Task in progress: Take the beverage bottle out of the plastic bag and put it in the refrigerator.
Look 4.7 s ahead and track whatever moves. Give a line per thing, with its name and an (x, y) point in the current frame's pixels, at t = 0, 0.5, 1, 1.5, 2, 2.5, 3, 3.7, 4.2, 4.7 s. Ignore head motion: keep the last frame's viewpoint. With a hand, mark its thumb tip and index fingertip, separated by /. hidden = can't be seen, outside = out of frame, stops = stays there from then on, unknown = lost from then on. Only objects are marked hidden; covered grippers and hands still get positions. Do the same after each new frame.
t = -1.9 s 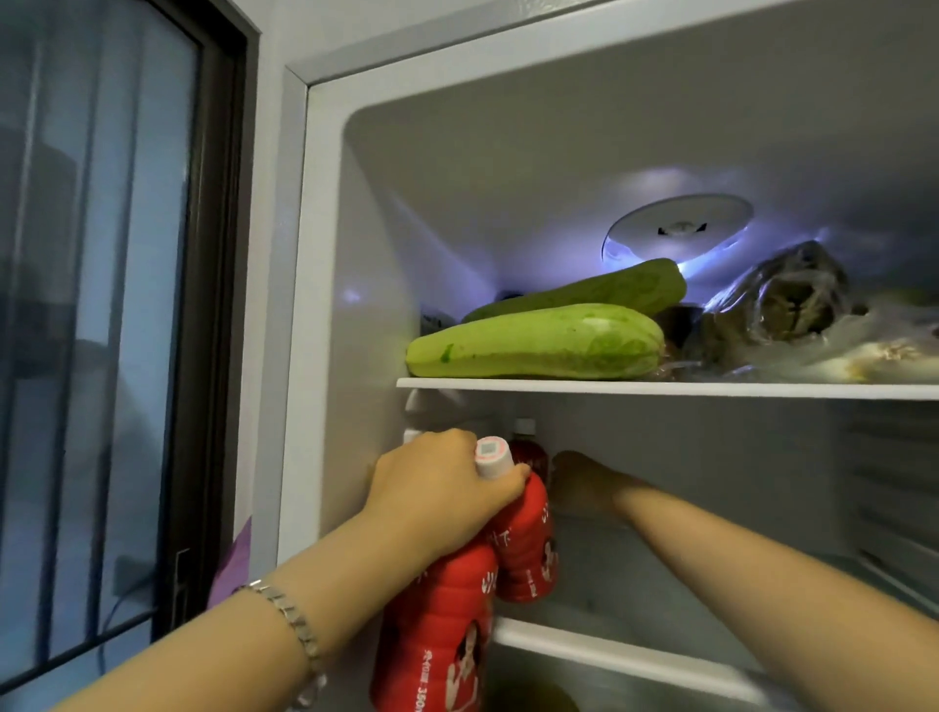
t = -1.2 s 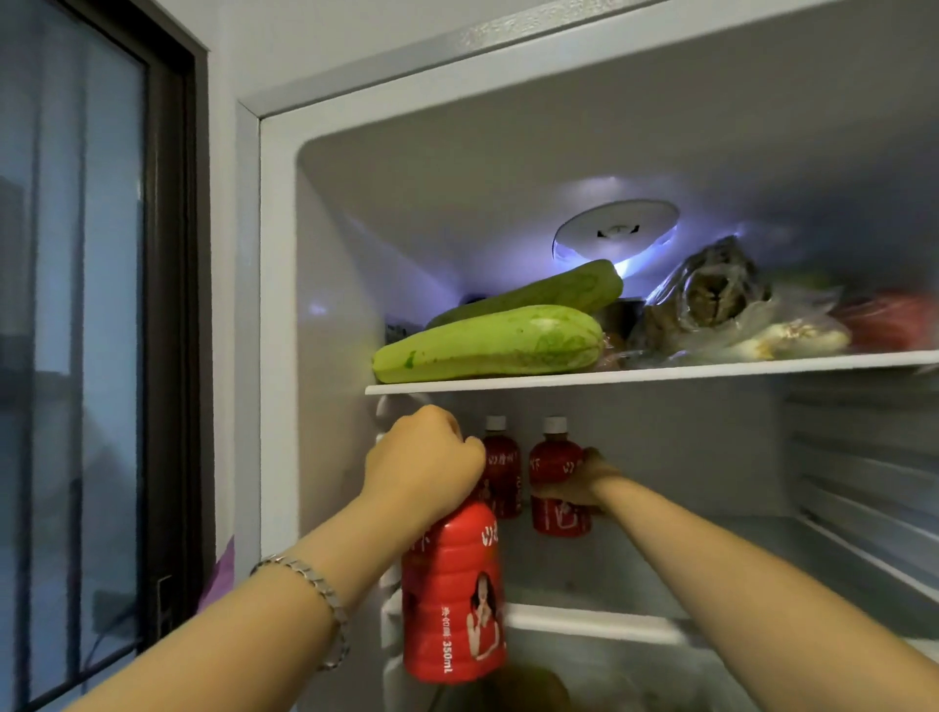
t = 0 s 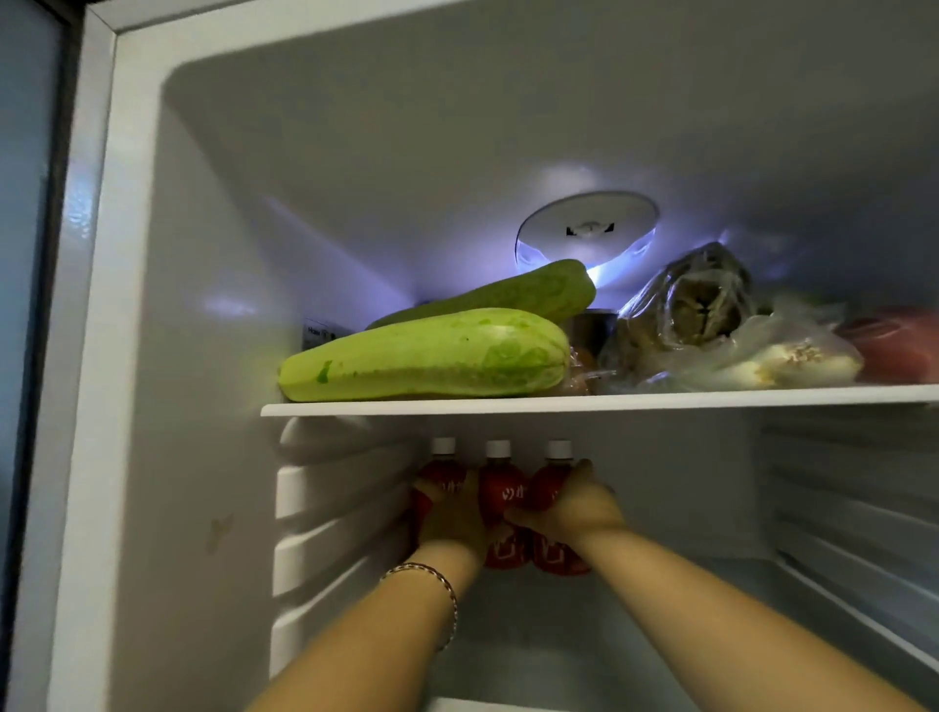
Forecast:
left hand: (505, 521)/(473, 460) (506, 534)/(459, 457) (485, 540)/(476, 485) outside unknown
right hand: (506, 511)/(577, 470) (528, 521)/(584, 474) (552, 551)/(558, 549) outside unknown

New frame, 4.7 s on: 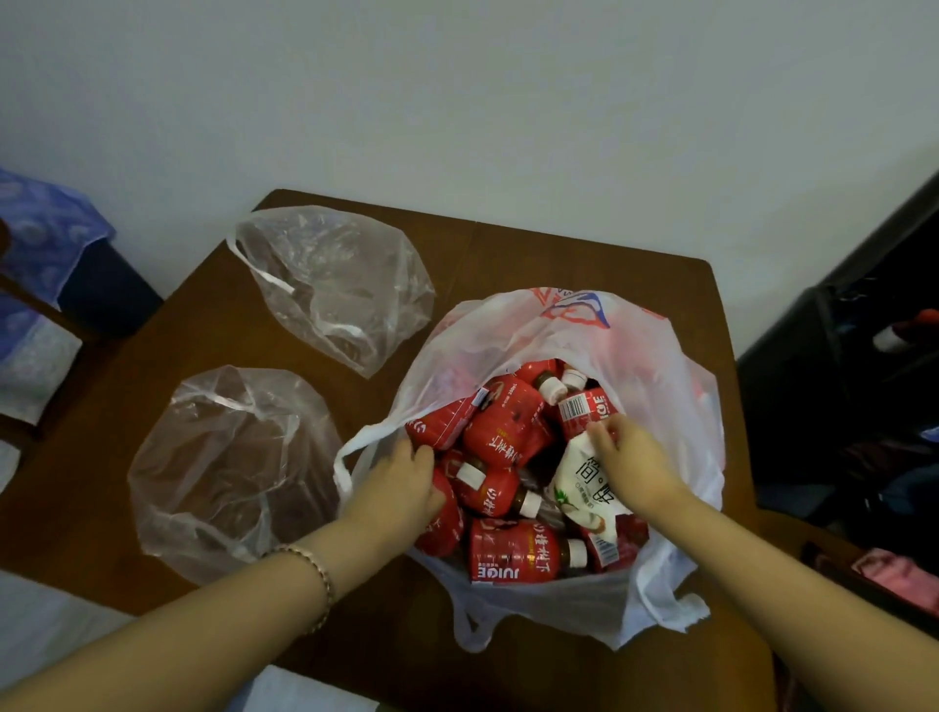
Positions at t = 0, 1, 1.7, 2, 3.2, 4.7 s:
red juice bottle with white cap: (502, 420) (489, 429) (380, 460) outside hidden hidden
red juice bottle with white cap: (437, 517) (445, 527) (355, 586) outside hidden hidden
white yogurt pouch: (588, 486) (576, 504) (470, 402) outside hidden hidden
left hand: (441, 471)/(436, 460) (473, 458)/(450, 449) (386, 432)/(318, 474) unknown
right hand: (590, 418)/(596, 448) (557, 444)/(570, 467) (397, 391)/(433, 383) outside unknown

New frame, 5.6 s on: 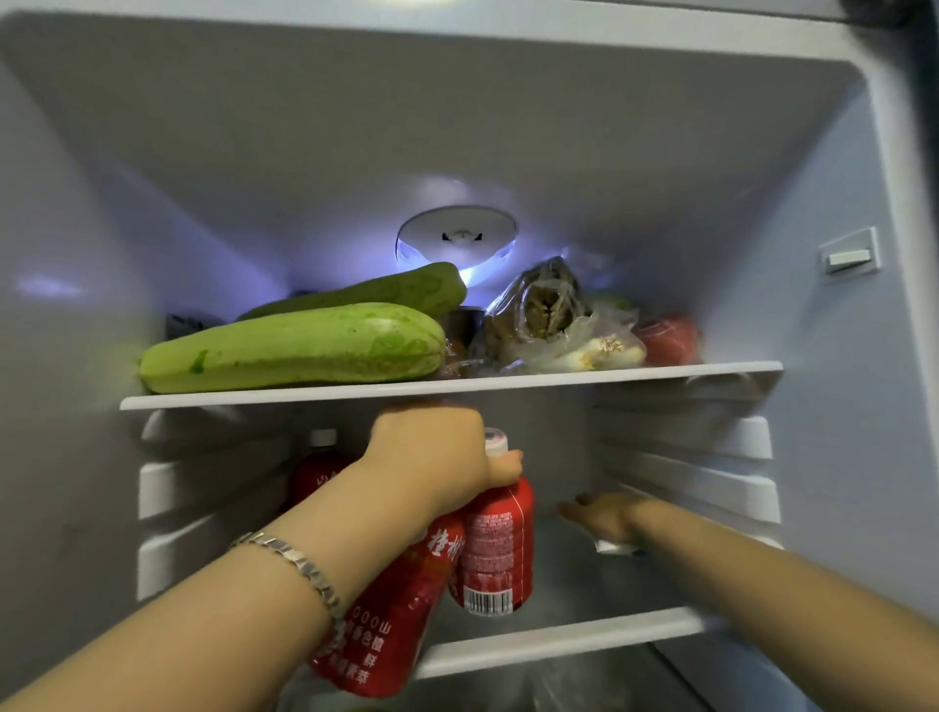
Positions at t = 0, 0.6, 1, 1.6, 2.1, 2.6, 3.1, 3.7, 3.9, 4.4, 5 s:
red juice bottle with white cap: (493, 534) (473, 528) (494, 485) (490, 481) (490, 481) (490, 481) (490, 481) (490, 481) (490, 481) (490, 481) hidden
red juice bottle with white cap: (390, 602) (360, 598) (366, 603) (357, 596) (336, 509) (315, 493) (315, 502) (312, 494) (312, 494) (312, 494) hidden
white yogurt pouch: (612, 537) (610, 553) (610, 553) (610, 553) (610, 553) (610, 553) (591, 526) (584, 535) (577, 535) (577, 535) hidden
left hand: (527, 441)/(463, 447) (503, 455)/(424, 461) (447, 430)/(415, 417) (446, 421)/(406, 450) (289, 557)/(283, 527) (326, 544)/(348, 475) (350, 546)/(363, 480) (372, 559)/(376, 492) (382, 557)/(376, 496) outside unknown
right hand: (555, 505)/(575, 495) (469, 564)/(447, 492) (466, 490)/(516, 459) (341, 645)/(328, 564) (264, 564)/(332, 498) (400, 526)/(413, 501) (569, 497)/(566, 478) (541, 508)/(557, 496) (520, 487)/(539, 492) outside unknown

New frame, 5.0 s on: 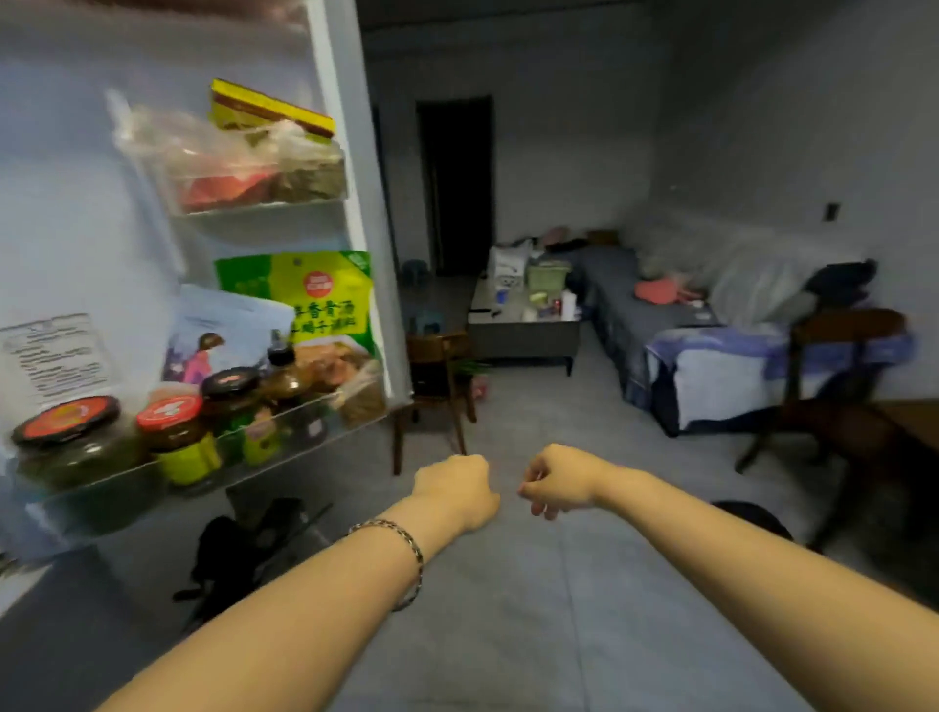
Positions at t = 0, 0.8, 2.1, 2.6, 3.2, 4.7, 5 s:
left hand: (495, 485)/(480, 484) outside outside outside outside outside outside
right hand: (522, 488)/(530, 504) outside outside outside outside outside outside

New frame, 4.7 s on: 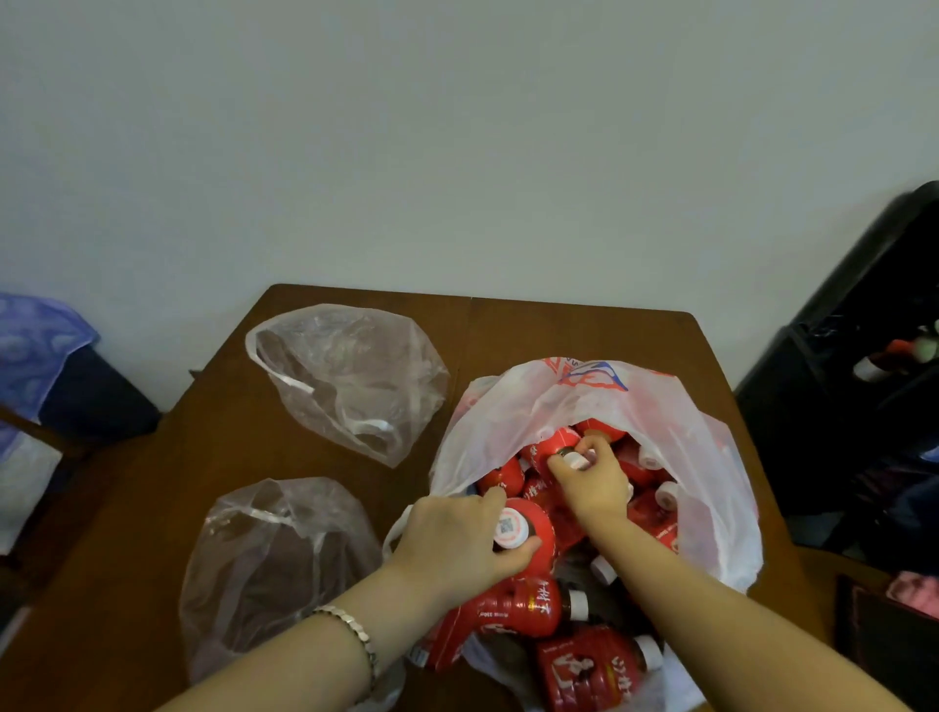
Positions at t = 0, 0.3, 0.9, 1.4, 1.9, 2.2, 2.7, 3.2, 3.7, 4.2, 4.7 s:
red juice bottle with white cap: (452, 624) (436, 641) hidden hidden hidden hidden hidden hidden hidden hidden hidden
red juice bottle with white cap: (524, 537) (511, 540) outside hidden hidden hidden hidden hidden hidden hidden hidden
red juice bottle with white cap: (556, 452) (565, 467) outside hidden hidden hidden hidden hidden hidden hidden hidden
left hand: (546, 528)/(511, 492) (535, 516)/(495, 485) outside unknown
right hand: (553, 460)/(571, 462) (549, 453)/(567, 450) outside unknown

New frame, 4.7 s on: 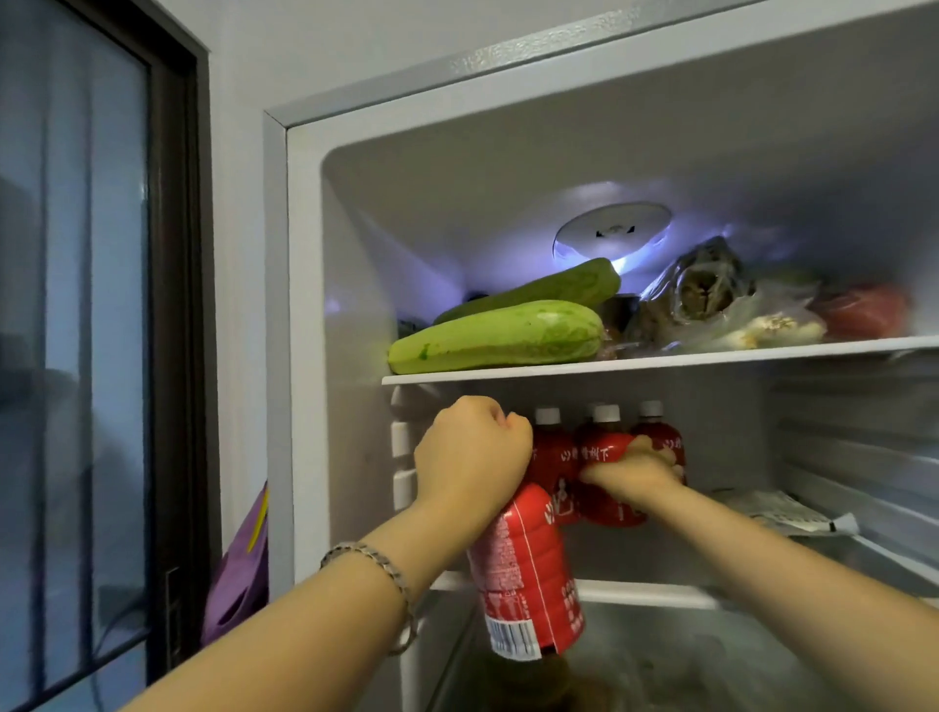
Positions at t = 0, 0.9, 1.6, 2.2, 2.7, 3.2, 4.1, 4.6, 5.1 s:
red juice bottle with white cap: (522, 565) (617, 469) (596, 460) (596, 460) hidden hidden hidden hidden hidden
red juice bottle with white cap: (609, 470) (677, 472) (658, 461) (658, 461) hidden hidden hidden hidden hidden
left hand: (510, 409)/(492, 444) (641, 517)/(639, 424) (623, 490)/(612, 472) unknown
right hand: (562, 471)/(617, 455) (635, 447)/(676, 428) (676, 486)/(683, 471) unknown

